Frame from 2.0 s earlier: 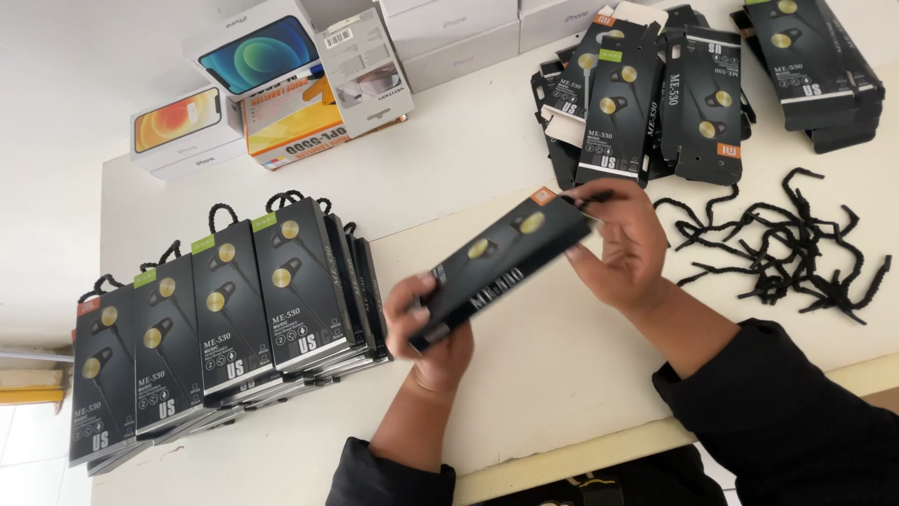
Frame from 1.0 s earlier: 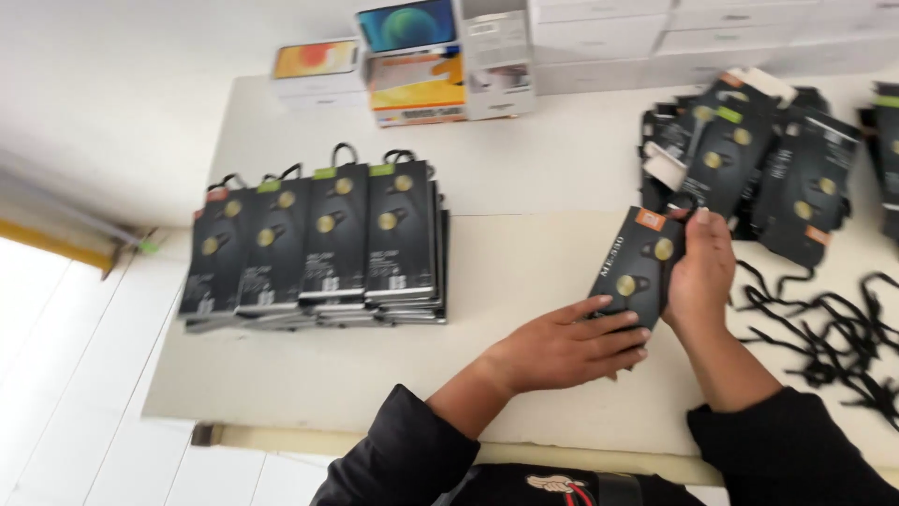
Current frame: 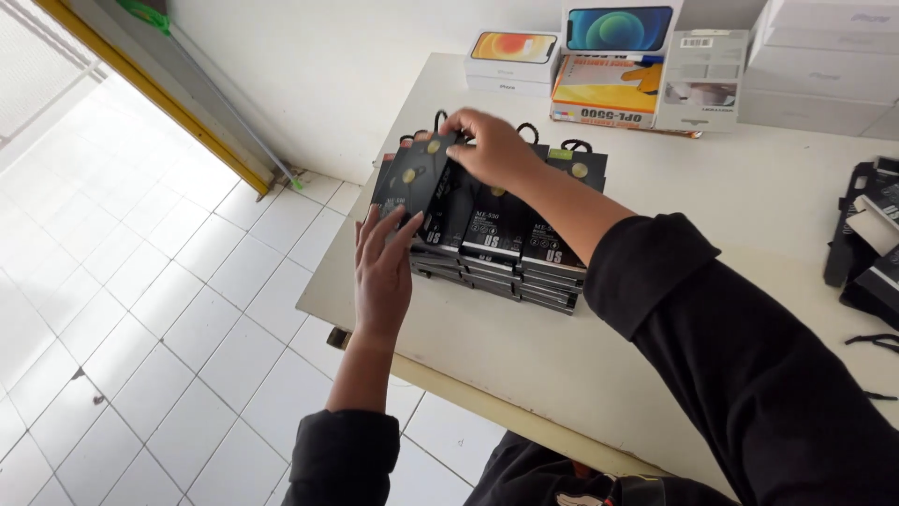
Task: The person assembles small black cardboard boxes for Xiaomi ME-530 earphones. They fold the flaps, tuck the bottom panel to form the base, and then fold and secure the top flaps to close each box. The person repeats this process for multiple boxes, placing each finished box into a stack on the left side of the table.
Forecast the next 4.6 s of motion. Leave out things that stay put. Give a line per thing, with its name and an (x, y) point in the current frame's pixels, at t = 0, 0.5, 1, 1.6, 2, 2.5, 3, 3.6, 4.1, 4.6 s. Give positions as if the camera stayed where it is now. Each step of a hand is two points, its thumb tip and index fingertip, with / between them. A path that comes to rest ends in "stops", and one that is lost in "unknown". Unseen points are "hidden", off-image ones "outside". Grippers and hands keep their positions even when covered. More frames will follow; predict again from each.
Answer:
black earphone box with open flaps: outside outside outside outside outside outside (738, 277) (733, 264) (754, 252) (743, 289)
left hand: (401, 242)/(420, 216) (594, 315)/(594, 282) (697, 292)/(703, 266) outside outside outside (694, 271)/(696, 260) (689, 272)/(699, 256) (698, 284)/(701, 252) (720, 297)/(710, 264)
right hand: (449, 152)/(445, 133) (524, 165)/(519, 148) (751, 312)/(745, 295) outside outside outside (752, 299)/(761, 272) (731, 305)/(742, 272) (752, 298)/(796, 255) (757, 316)/(734, 302)

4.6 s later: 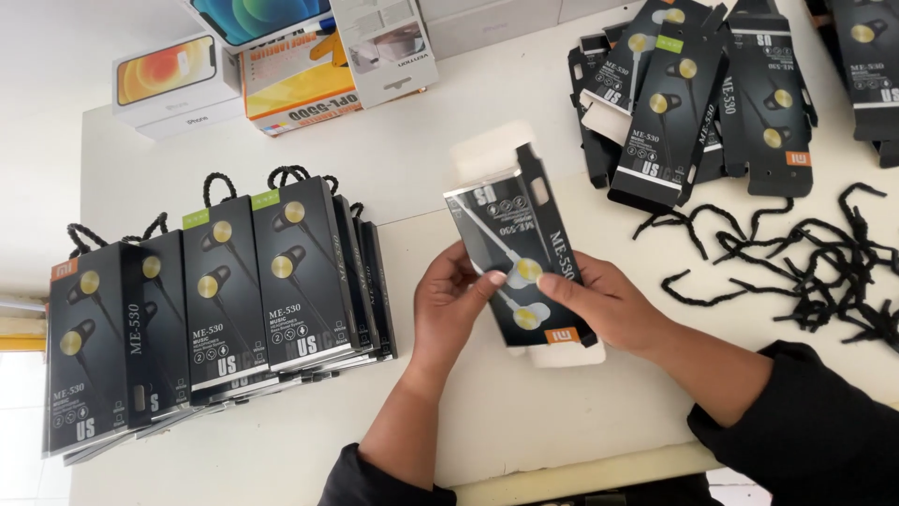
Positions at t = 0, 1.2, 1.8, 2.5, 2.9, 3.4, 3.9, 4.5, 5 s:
black earphone box with open flaps: (523, 256) (526, 249) (502, 227) (505, 239) (507, 268) (518, 296) (542, 285) (526, 252) (515, 267)
left hand: (508, 275)/(486, 239) (486, 275)/(500, 255) (480, 264)/(462, 241) (490, 274)/(483, 247) (478, 271)/(451, 235) (498, 281)/(477, 276) (515, 306)/(508, 343) (510, 298)/(506, 331) (459, 271)/(467, 237)
right hand: (546, 279)/(523, 271) (579, 227)/(573, 190) (531, 269)/(524, 243) (541, 261)/(542, 240) (532, 277)/(537, 263) (537, 274)/(529, 262) (574, 219)/(560, 219) (565, 262)/(571, 278) (531, 300)/(535, 313)

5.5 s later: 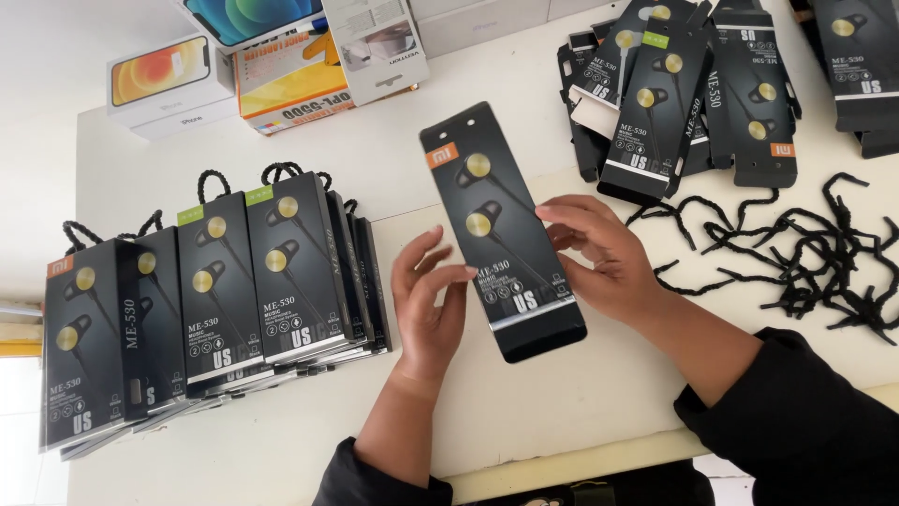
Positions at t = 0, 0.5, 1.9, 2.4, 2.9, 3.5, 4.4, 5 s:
black earphone box with open flaps: (501, 233) (503, 219) (480, 203) (511, 211) (487, 204) (484, 205) (493, 203) (495, 200)
left hand: (462, 270)/(471, 273) (488, 283)/(464, 231) (469, 260)/(473, 254) (451, 251)/(435, 246) (471, 268)/(458, 252) (487, 274)/(473, 255) (496, 275)/(489, 268) (501, 279)/(485, 244)
right hand: (547, 254)/(541, 208) (528, 289)/(541, 190) (543, 236)/(548, 222) (519, 282)/(520, 268) (535, 243)/(540, 234) (533, 253)/(543, 226) (525, 263)/(524, 260) (517, 262)/(517, 257)

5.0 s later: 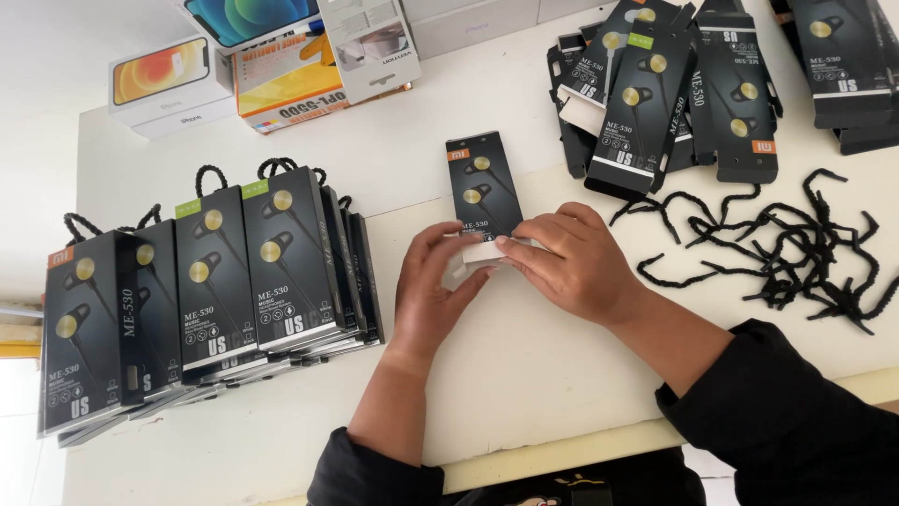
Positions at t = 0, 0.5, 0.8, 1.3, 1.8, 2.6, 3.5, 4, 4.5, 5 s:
black earphone box with open flaps: (485, 193) (490, 183) (489, 179) (467, 180) (459, 171) (470, 172) (471, 201) (517, 169) (475, 190) (514, 148)
left hand: (491, 270)/(475, 235) (477, 253)/(477, 233) (473, 250)/(471, 234) (471, 260)/(456, 215) (476, 266)/(482, 241) (460, 242)/(461, 236) (480, 233)/(452, 195) (480, 234)/(463, 196) (475, 242)/(458, 203) (515, 266)/(466, 185)
right hand: (506, 253)/(505, 247) (511, 250)/(501, 236) (508, 248)/(501, 229) (519, 237)/(519, 232) (530, 222)/(521, 220) (499, 242)/(501, 230) (516, 207)/(526, 152) (527, 206)/(540, 176) (519, 226)/(528, 180) (548, 203)/(559, 159)

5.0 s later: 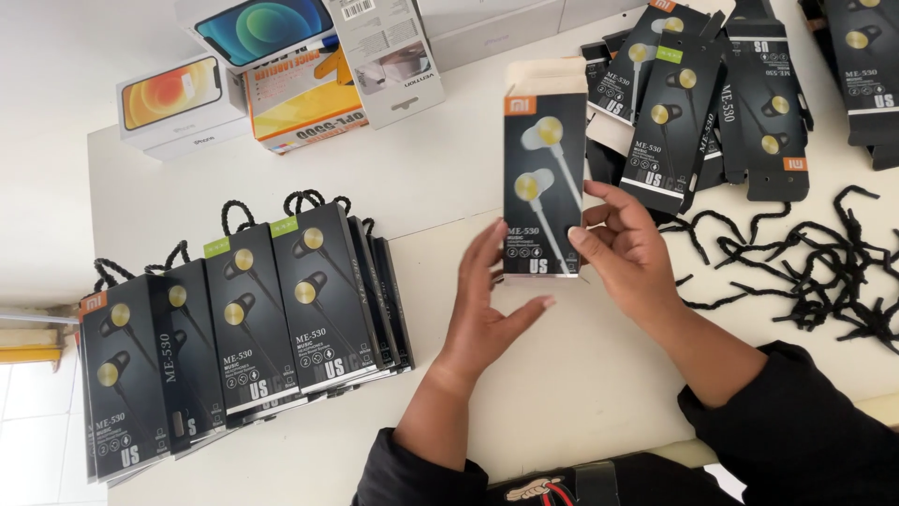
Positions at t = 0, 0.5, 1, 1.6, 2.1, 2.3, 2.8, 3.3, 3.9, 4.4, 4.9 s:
black earphone box with open flaps: (544, 180) (529, 183) (522, 181) (512, 192) (515, 195) (515, 197) (517, 197) (518, 197) (524, 193) (525, 192) (511, 209)
left hand: (547, 301)/(497, 222) (532, 279)/(491, 223) (518, 265)/(486, 215) (517, 282)/(478, 225) (519, 286)/(483, 227) (520, 289)/(484, 229) (520, 292)/(483, 231) (519, 292)/(482, 230) (520, 288)/(485, 226) (525, 282)/(485, 222) (498, 264)/(472, 222)
right hand: (578, 234)/(588, 188) (560, 262)/(570, 190) (556, 250)/(567, 187) (551, 250)/(558, 203) (550, 251)/(556, 206) (550, 249)/(557, 207) (552, 249)/(558, 206) (551, 249)/(557, 207) (563, 231)/(567, 201) (560, 237)/(566, 205) (553, 251)/(558, 218)

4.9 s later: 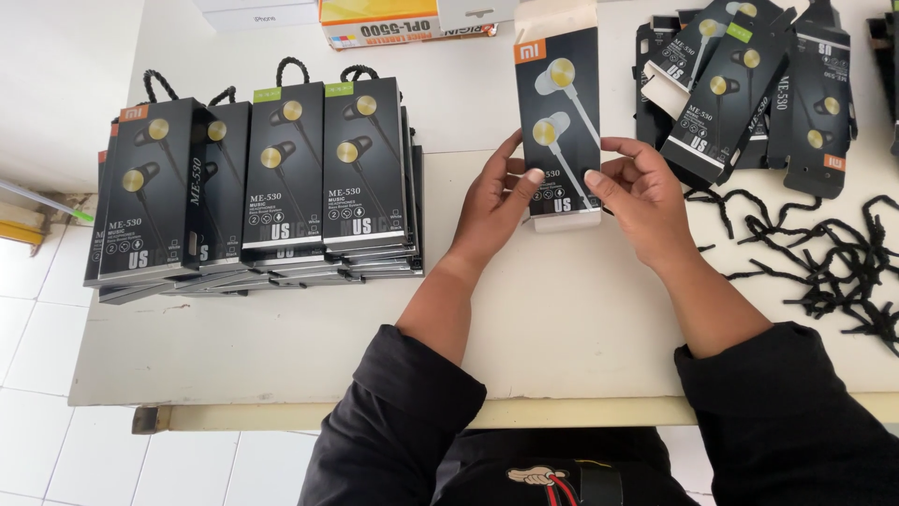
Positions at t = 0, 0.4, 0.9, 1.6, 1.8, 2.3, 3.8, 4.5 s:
black earphone box with open flaps: (560, 124) (573, 167) (553, 167) (573, 158) (569, 161) (564, 164) (562, 186) (531, 208)
left hand: (536, 173)/(518, 134) (542, 182)/(539, 160) (517, 164)/(520, 155) (529, 172)/(542, 152) (533, 168)/(545, 156) (533, 171)/(530, 159) (538, 172)/(547, 162) (497, 150)/(505, 154)
right hand: (590, 177)/(602, 147) (601, 171)/(612, 149) (598, 172)/(595, 152) (587, 179)/(609, 146) (589, 179)/(605, 145) (594, 175)/(594, 154) (572, 193)/(572, 220) (569, 251)/(593, 270)

